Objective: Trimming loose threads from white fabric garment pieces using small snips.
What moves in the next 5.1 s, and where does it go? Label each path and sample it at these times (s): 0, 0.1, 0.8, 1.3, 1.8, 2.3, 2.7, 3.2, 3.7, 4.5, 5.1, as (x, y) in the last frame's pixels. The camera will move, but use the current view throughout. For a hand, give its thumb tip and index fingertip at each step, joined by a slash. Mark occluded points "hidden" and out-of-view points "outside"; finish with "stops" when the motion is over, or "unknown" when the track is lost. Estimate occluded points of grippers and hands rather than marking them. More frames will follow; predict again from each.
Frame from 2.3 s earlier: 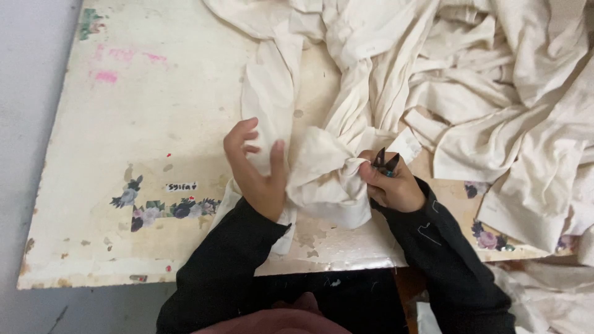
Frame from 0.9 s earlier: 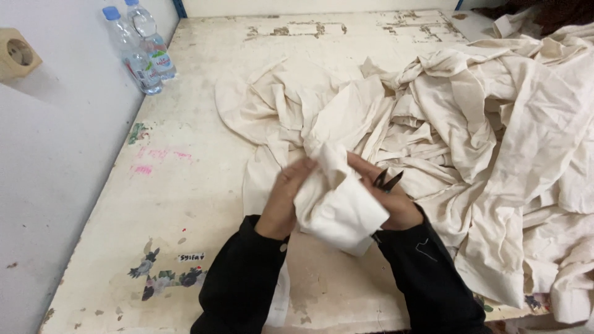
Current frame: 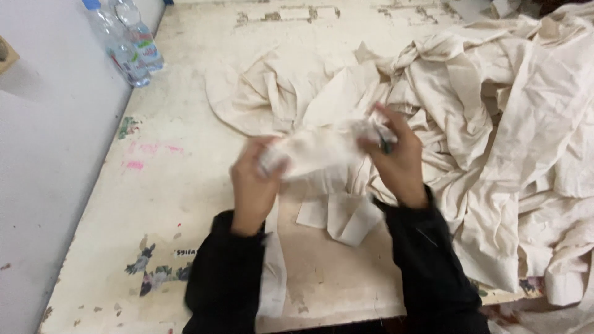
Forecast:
small black and teal thread snips: (385, 143) (378, 137) (372, 153) (362, 174) (366, 171) (370, 177) (369, 185) (351, 188) (358, 184) (392, 169) (374, 185)
left hand: (288, 160)/(277, 136) (286, 152)/(267, 137) (299, 159)/(302, 161) (313, 169)/(301, 185) (318, 178)/(318, 184) (333, 185)/(330, 164) (328, 176)/(323, 179) (332, 178)/(325, 187) (329, 170)/(305, 138) (300, 235)/(280, 192) (324, 176)/(310, 201)
right hand: (358, 139)/(377, 103) (355, 139)/(373, 101) (342, 143)/(362, 147) (321, 172)/(329, 168) (329, 170)/(332, 166) (329, 187)/(335, 183) (332, 180)/(330, 175) (322, 182)/(326, 175) (329, 182)/(329, 162) (361, 166)/(360, 185) (334, 177)/(341, 163)

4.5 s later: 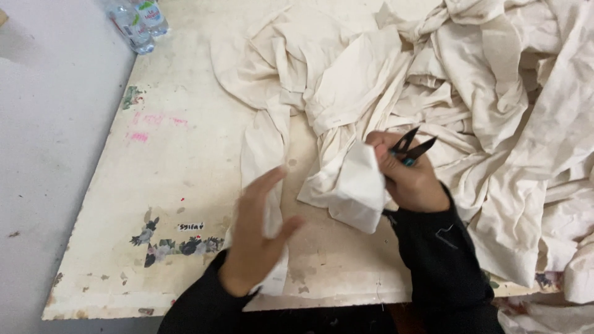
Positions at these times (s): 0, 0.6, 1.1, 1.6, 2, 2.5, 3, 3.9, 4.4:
small black and teal thread snips: (409, 152) (387, 169) (385, 157) (385, 145) (358, 151) (394, 153) (403, 158) (367, 199) (394, 136)
white long-sleeved shirt: (323, 107) (329, 94) (327, 96) (322, 97) (319, 97) (321, 95) (317, 101) (319, 120) (320, 99)
left hand: (302, 220)/(283, 172) (331, 158)/(314, 184) (335, 161)/(312, 187) (321, 153)/(315, 176) (321, 155)/(316, 174) (319, 165)/(306, 187) (288, 162)/(284, 193) (313, 177)/(280, 128) (340, 176)/(333, 171)
right hand: (374, 147)/(371, 168) (342, 159)/(351, 143) (382, 127)/(373, 136) (358, 159)/(385, 118) (352, 154)/(353, 143) (382, 183)/(360, 151) (372, 168)/(379, 156) (326, 229)/(320, 160) (355, 126)/(369, 124)

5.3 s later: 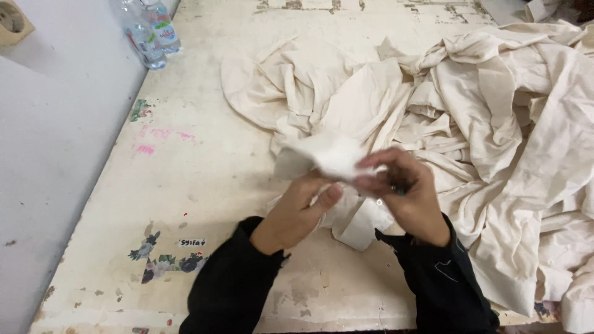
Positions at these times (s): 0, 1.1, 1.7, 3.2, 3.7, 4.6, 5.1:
small black and teal thread snips: (397, 182) (391, 208) (380, 192) (444, 147) (446, 137) (431, 155) (410, 193)
white long-sleeved shirt: (329, 125) (340, 119) (341, 122) (345, 127) (339, 131) stops
left hand: (343, 186)/(360, 187) (338, 187)/(341, 166) (322, 178)/(324, 209) (322, 156)/(343, 158) (322, 196)/(339, 160) (340, 200)/(330, 143) (344, 197)/(320, 152)
right hand: (357, 184)/(357, 162) (349, 188)/(350, 179) (362, 195)/(371, 174) (434, 123)/(410, 145) (431, 125)/(392, 120) (405, 131)/(404, 122) (366, 176)/(367, 165)

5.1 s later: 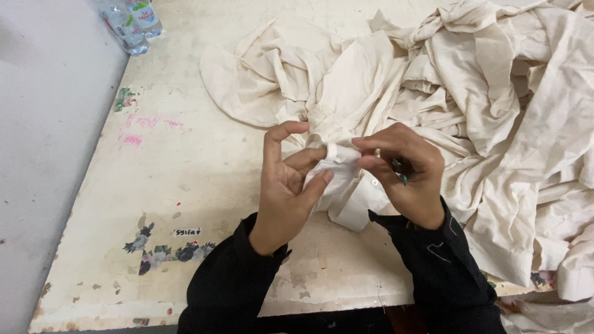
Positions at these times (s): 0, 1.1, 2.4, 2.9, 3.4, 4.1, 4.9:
small black and teal thread snips: (400, 170) (384, 141) (386, 181) (347, 196) (344, 196) (335, 204) (341, 203)
white long-sleeved shirt: (325, 109) (320, 111) (331, 109) (315, 121) (312, 133) (310, 134) (316, 139)
left hand: (333, 178)/(306, 132) (324, 162)/(327, 164) (340, 174)/(348, 169) (322, 190)/(323, 189) (320, 206)/(326, 209) (319, 204)/(323, 212) (300, 197)/(312, 202)
right hand: (354, 155)/(355, 143) (341, 150)/(343, 138) (341, 171)/(336, 180) (324, 187)/(321, 188) (334, 205)/(332, 187) (324, 207)/(322, 198) (324, 208)/(316, 210)

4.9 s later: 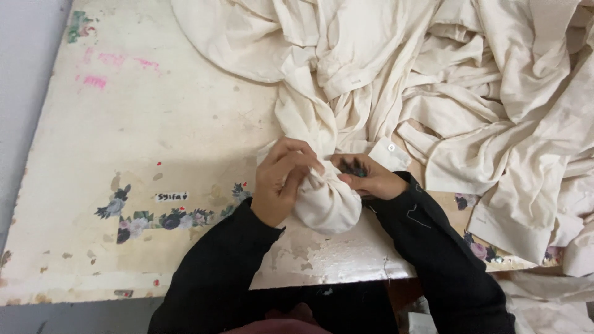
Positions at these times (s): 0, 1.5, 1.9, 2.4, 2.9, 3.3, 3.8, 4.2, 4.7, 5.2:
small black and teal thread snips: (354, 168) (379, 168) (382, 160) (413, 104) (397, 108) (384, 124) (354, 174) (343, 177) (343, 183) (339, 196)
white long-sleeved shirt: (329, 85) (360, 94) (359, 81) (339, 71) (323, 58) (314, 60) (324, 68) (325, 73) (325, 81) (328, 83)
left hand: (307, 160)/(322, 168) (291, 189)/(294, 153) (317, 191)/(321, 157) (314, 151)/(315, 114) (291, 131)/(283, 120) (258, 131)/(265, 136) (336, 188)/(331, 168) (312, 162)/(313, 149) (312, 156)/(325, 149) (317, 168)/(327, 166)
right hand: (333, 174)/(322, 174) (356, 166)/(342, 144) (378, 136)/(355, 141) (370, 131)/(390, 67) (355, 109)/(373, 111) (359, 111)/(371, 108) (336, 154)/(328, 153) (329, 168)/(317, 157) (322, 173)/(316, 161) (319, 186)/(309, 180)

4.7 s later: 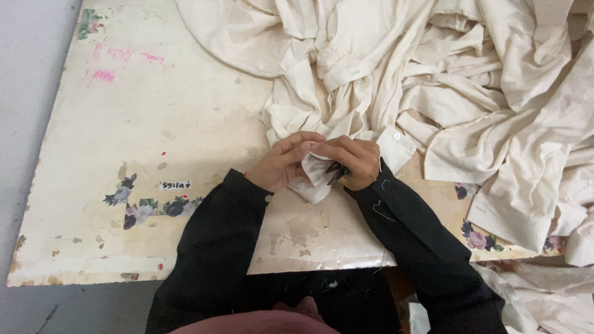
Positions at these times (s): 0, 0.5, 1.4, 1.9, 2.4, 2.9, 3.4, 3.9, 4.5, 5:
small black and teal thread snips: (337, 171) (332, 183) (353, 152) (349, 150) (341, 157) (342, 158) (343, 153) (340, 152) (338, 154) (368, 138)
white long-sleeved shirt: (320, 74) (323, 76) (326, 69) (326, 70) (326, 68) (325, 69) (322, 73) (323, 74) (326, 63) (312, 78)
left hand: (309, 146)/(322, 141) (315, 159)/(325, 158) (315, 141)/(318, 136) (318, 143)/(314, 135) (308, 148)/(290, 140) (311, 147)/(287, 140) (311, 148)/(292, 147) (312, 167)/(300, 138) (319, 161)/(310, 154) (173, 120)/(120, 132)
right hand: (317, 161)/(311, 150) (314, 172)/(305, 168) (326, 135)/(329, 134) (322, 136)/(328, 138) (321, 142)/(319, 142) (318, 143)/(319, 142) (318, 140)/(321, 141) (310, 157)/(311, 155) (318, 149)/(316, 149) (336, 135)/(336, 111)

